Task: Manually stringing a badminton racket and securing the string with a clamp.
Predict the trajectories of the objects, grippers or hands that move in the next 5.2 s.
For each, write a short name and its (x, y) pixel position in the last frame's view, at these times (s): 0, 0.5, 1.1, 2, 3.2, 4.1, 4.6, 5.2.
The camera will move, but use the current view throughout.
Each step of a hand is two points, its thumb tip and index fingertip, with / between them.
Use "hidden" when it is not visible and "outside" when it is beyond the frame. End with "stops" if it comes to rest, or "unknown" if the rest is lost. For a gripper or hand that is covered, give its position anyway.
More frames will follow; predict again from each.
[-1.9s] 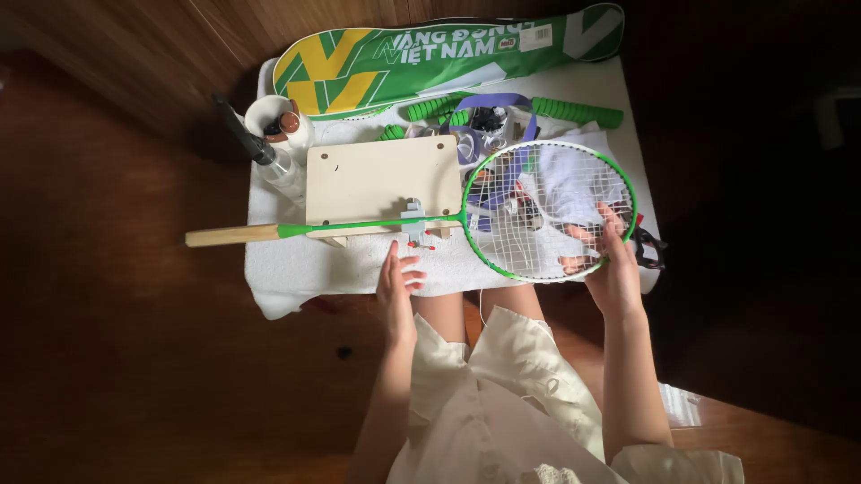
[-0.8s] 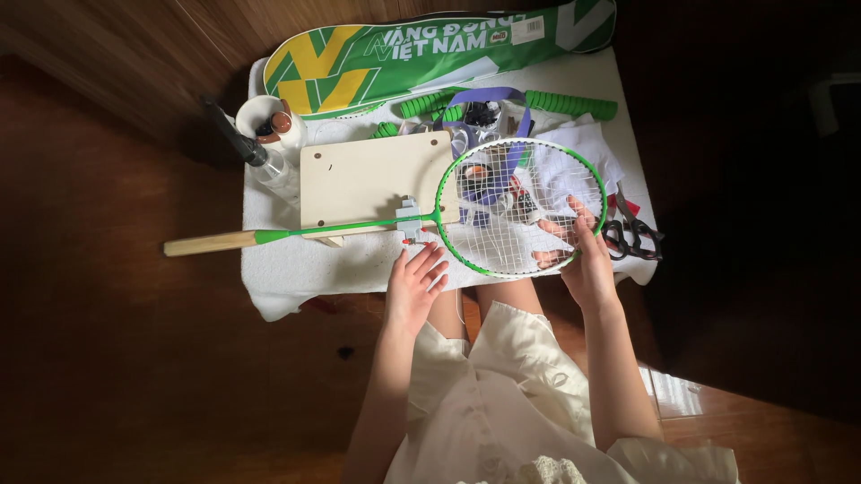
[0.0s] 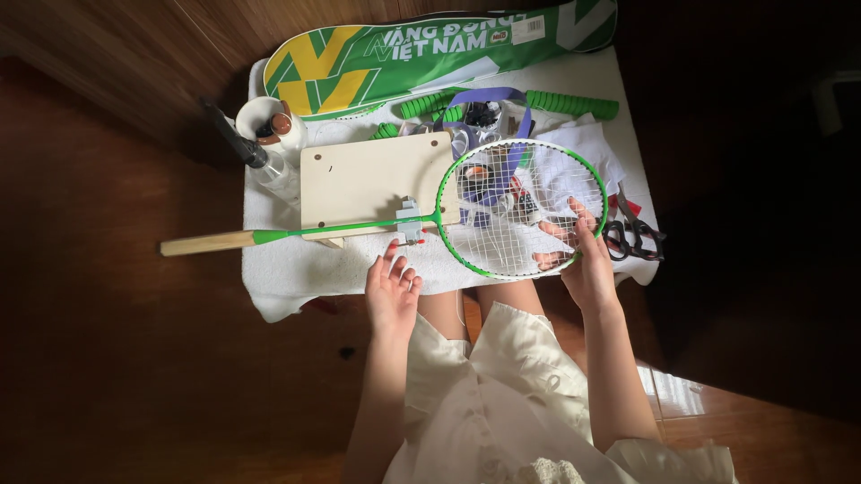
left hand: (382, 257)/(396, 247) (401, 258)/(422, 248) (397, 258)/(404, 233) (404, 260)/(413, 246) (398, 263)/(412, 239) (397, 263)/(401, 236) (417, 261)/(427, 240) (434, 239)/(412, 252)

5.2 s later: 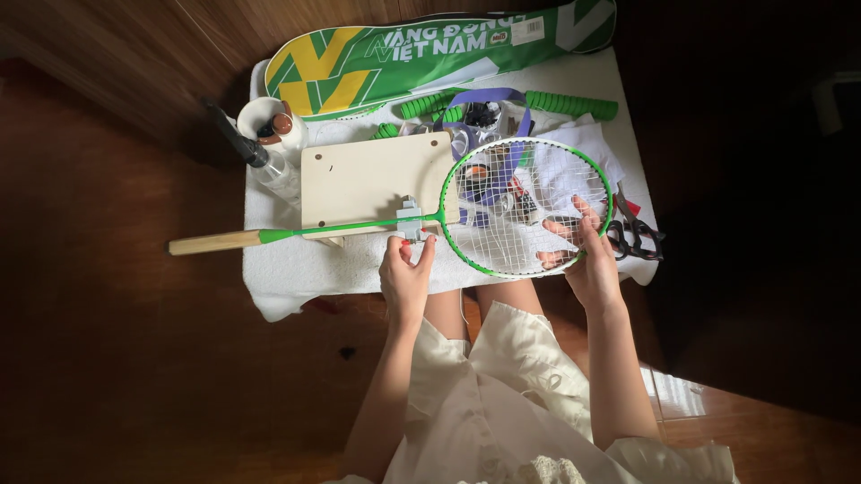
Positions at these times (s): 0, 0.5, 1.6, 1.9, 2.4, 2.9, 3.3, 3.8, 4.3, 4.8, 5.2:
thin white racket string: (463, 309) (463, 309) (463, 309) (463, 309) (463, 309) (463, 309) (463, 309) (463, 309) (463, 309) (463, 288) (461, 295)
left hand: (434, 239)/(412, 251) (420, 243)/(409, 244) (419, 241)/(398, 245) (411, 238)/(400, 240) (406, 241)/(403, 237) (400, 233)/(415, 245) (404, 234)/(408, 245) (411, 237)/(400, 253) (429, 250)/(432, 250) (443, 268)/(454, 265) (426, 246)/(427, 243)
right hand: (587, 221)/(575, 200) (589, 220)/(576, 200) (587, 220)/(574, 198) (587, 219)/(576, 197) (586, 215)/(573, 195) (597, 219)/(572, 206) (596, 224)/(570, 212) (592, 228)/(567, 215) (565, 266)/(548, 258) (561, 301)/(544, 287) (567, 304)/(555, 284)

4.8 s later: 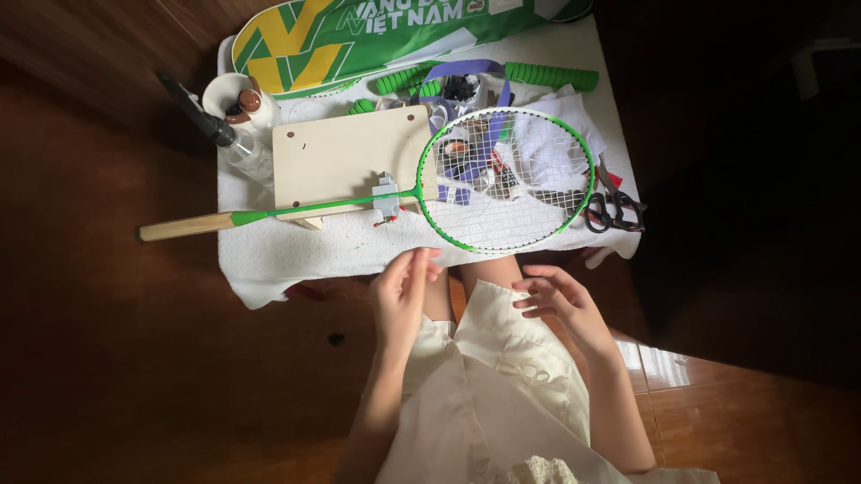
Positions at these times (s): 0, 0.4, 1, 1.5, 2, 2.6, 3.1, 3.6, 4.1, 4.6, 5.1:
thin white racket string: (445, 276) (444, 283) (444, 283) (435, 135) (442, 102) (428, 122) (445, 90) (514, 41) (397, 240) (407, 232) (407, 235)
left hand: (425, 256)/(436, 253) (408, 234)/(410, 232) (394, 164)/(386, 159) (402, 150)/(385, 138) (400, 150)/(386, 137) (422, 167)/(410, 159) (420, 165)/(411, 160) (417, 162)/(411, 163) (408, 151)/(403, 154) (413, 177)/(415, 177) (414, 182)/(411, 180)
right hand: (546, 286)/(530, 272) (552, 289)/(540, 270) (519, 176)/(510, 157) (425, 131)/(430, 130) (453, 88)/(441, 80) (420, 125)/(427, 115) (472, 32)/(483, 19) outside/(624, 34) (366, 309)/(365, 292) (388, 309)/(382, 291) (390, 308)/(382, 295)

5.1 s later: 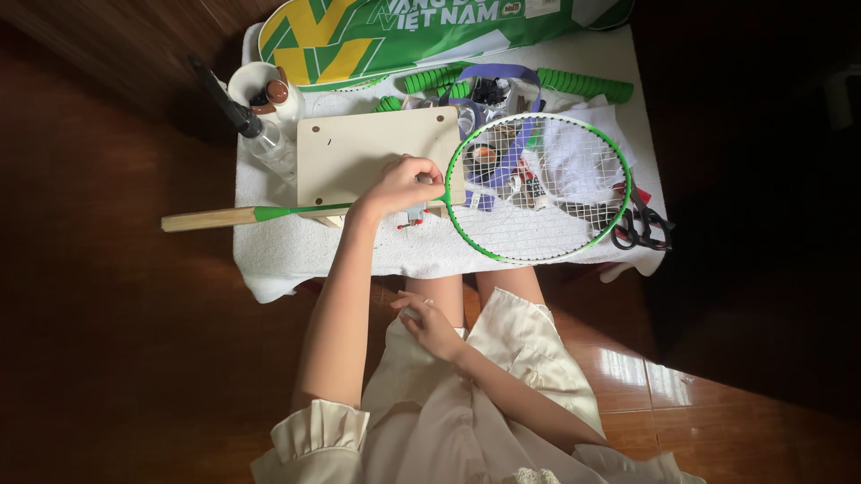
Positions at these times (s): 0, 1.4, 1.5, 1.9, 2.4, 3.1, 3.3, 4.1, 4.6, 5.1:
thin white racket string: (425, 243) (447, 184) (447, 186) (620, 181) (613, 180) (614, 178) (613, 180) (622, 177) (630, 172) (623, 159)
right hand: (404, 317)/(397, 303) (431, 345)/(412, 334) (485, 328)/(465, 307) (633, 181)/(632, 173) (619, 183)/(618, 180) (625, 181)/(618, 175) (624, 184)/(618, 176) (636, 163)/(624, 166) (634, 169)/(632, 165) (632, 162)/(638, 153)

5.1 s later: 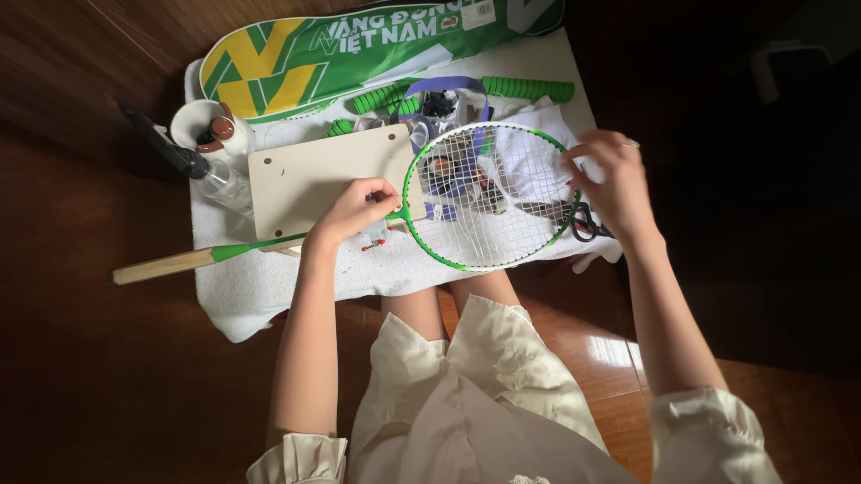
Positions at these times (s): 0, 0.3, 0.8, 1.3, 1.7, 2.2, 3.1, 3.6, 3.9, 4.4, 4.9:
thin white racket string: (566, 159) (540, 171) (528, 163) (474, 178) (522, 187) (355, 287) (479, 278) (507, 268) (510, 268) (515, 265) (519, 270)
left hand: (399, 202)/(397, 206) (398, 203)/(395, 206) (397, 203)/(394, 203) (396, 199)/(394, 201) (397, 198)/(395, 200) (397, 196)/(396, 197) (397, 194)/(394, 196) (396, 192)/(395, 194) (396, 193)/(395, 195) (396, 192)/(394, 195) (412, 186)/(395, 199)
right hand: (576, 161)/(580, 152) (544, 174)/(544, 169) (532, 164)/(534, 159) (492, 180)/(483, 171) (532, 198)/(531, 192) (346, 310)/(332, 305) (487, 294)/(480, 294) (513, 267)/(513, 273) (516, 267)/(515, 273) (517, 261)/(519, 273) (518, 273)/(525, 278)

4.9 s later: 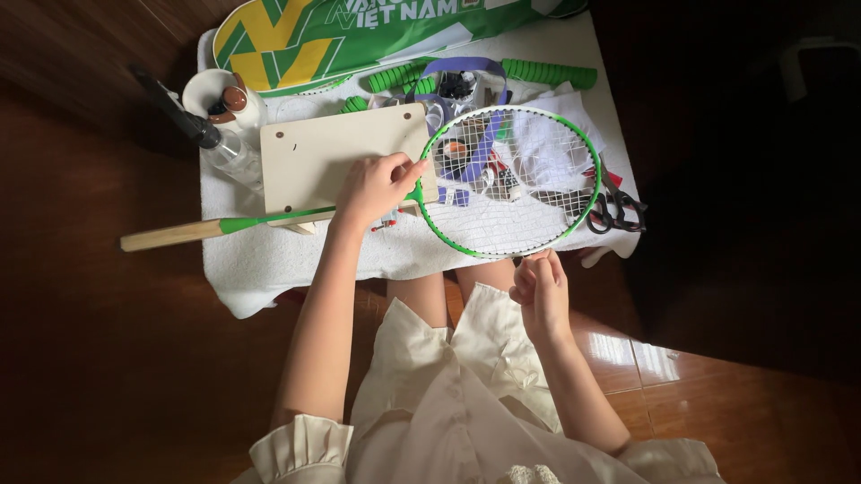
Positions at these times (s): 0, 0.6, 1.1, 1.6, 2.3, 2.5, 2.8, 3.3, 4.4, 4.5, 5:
thin white racket string: (530, 257) (542, 283) (535, 307) (441, 281) (545, 245) (544, 246) (548, 241) (549, 239) (539, 247) stops
left hand: (425, 164)/(407, 178) (423, 160)/(404, 177) (422, 160)/(405, 177) (422, 162)/(405, 179) (422, 163)/(403, 176) (422, 162)/(402, 176) (422, 161)/(403, 175) (422, 162)/(403, 174) (525, 251)/(532, 267) stops
right hand: (530, 260)/(536, 265) (567, 312)/(573, 321) (552, 372)/(548, 367) (397, 314)/(402, 314) (556, 252)/(547, 251) (553, 247)/(548, 250) stops

